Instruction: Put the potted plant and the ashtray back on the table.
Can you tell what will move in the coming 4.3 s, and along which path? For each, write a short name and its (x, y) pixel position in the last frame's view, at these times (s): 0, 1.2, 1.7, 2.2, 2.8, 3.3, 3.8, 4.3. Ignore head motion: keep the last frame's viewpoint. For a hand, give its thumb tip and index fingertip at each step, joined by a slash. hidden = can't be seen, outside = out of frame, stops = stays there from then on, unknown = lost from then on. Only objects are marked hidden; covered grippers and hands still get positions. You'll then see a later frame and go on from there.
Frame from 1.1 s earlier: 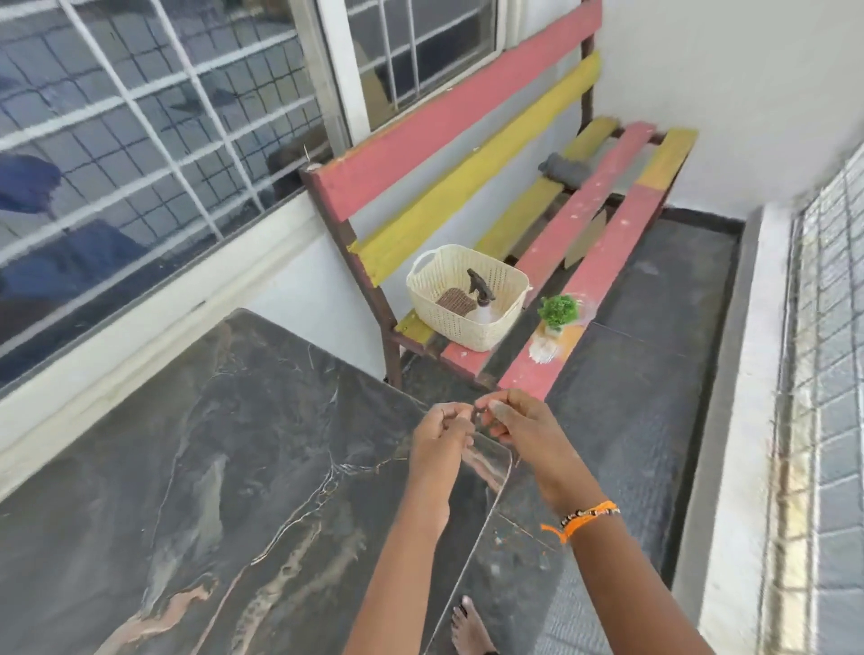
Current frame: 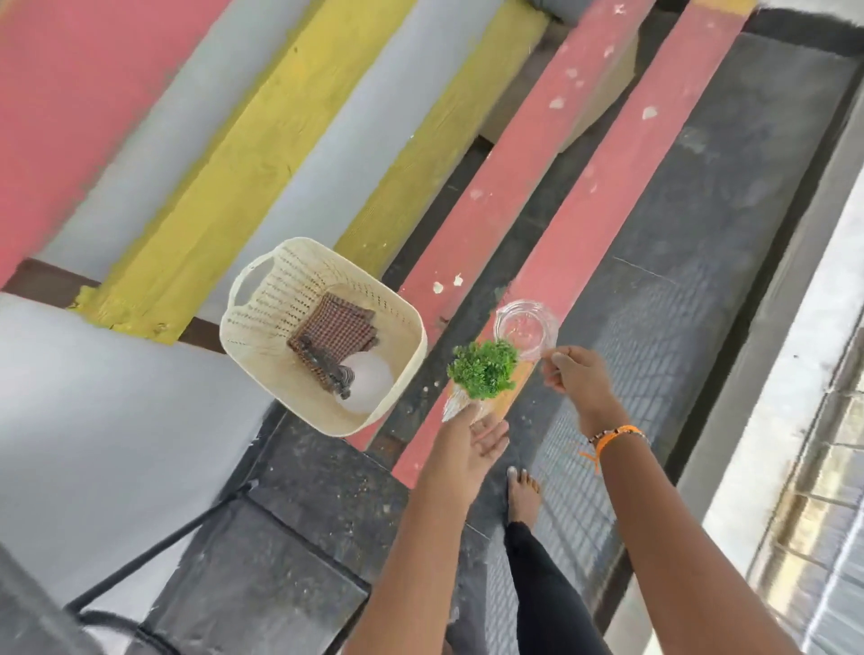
small green potted plant: (482, 371) (428, 448) outside outside outside outside outside outside
clear glass ashtray: (525, 330) (483, 405) (212, 610) outside outside outside outside outside
left hand: (483, 409)/(487, 408) (426, 469)/(423, 462) outside outside outside outside outside outside
right hand: (556, 364)/(541, 365) (504, 410)/(520, 408) (250, 612)/(256, 610) outside outside outside outside outside

